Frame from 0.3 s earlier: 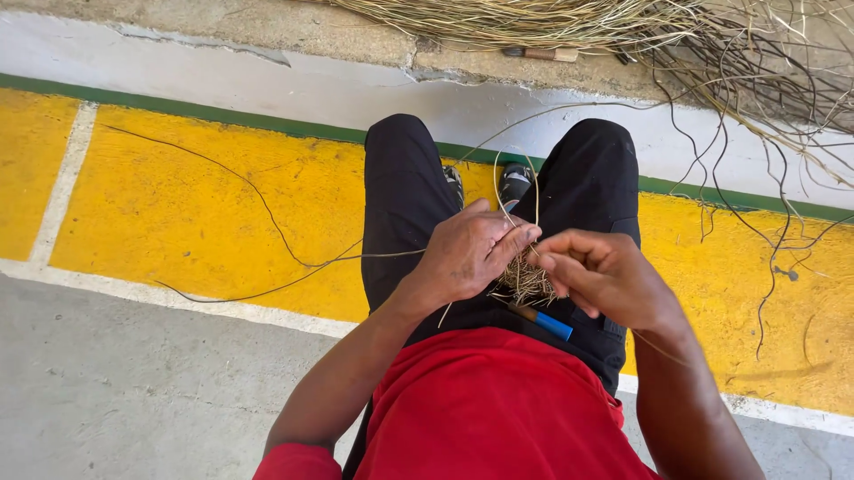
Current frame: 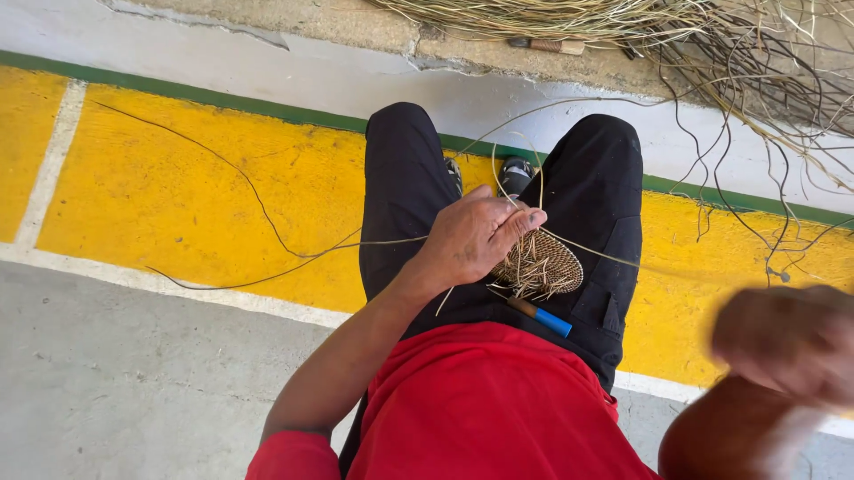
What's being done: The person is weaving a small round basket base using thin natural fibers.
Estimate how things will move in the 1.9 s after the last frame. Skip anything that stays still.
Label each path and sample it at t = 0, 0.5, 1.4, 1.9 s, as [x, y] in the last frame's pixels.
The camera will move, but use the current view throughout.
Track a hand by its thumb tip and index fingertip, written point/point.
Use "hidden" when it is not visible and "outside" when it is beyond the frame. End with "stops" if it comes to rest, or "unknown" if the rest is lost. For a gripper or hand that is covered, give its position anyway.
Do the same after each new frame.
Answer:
small round woven basket base: [536, 264] [532, 266] [528, 279] [513, 293]
long pale weaving fiber strand: [607, 257] [571, 155] [580, 193] [638, 350]
left hand: [539, 220]/[521, 234] [525, 234]/[535, 221] [516, 257]/[539, 229] [505, 305]/[534, 290]
right hand: [763, 358]/[768, 376] [554, 249]/[560, 246] [534, 264]/[543, 257] [528, 304]/[519, 289]

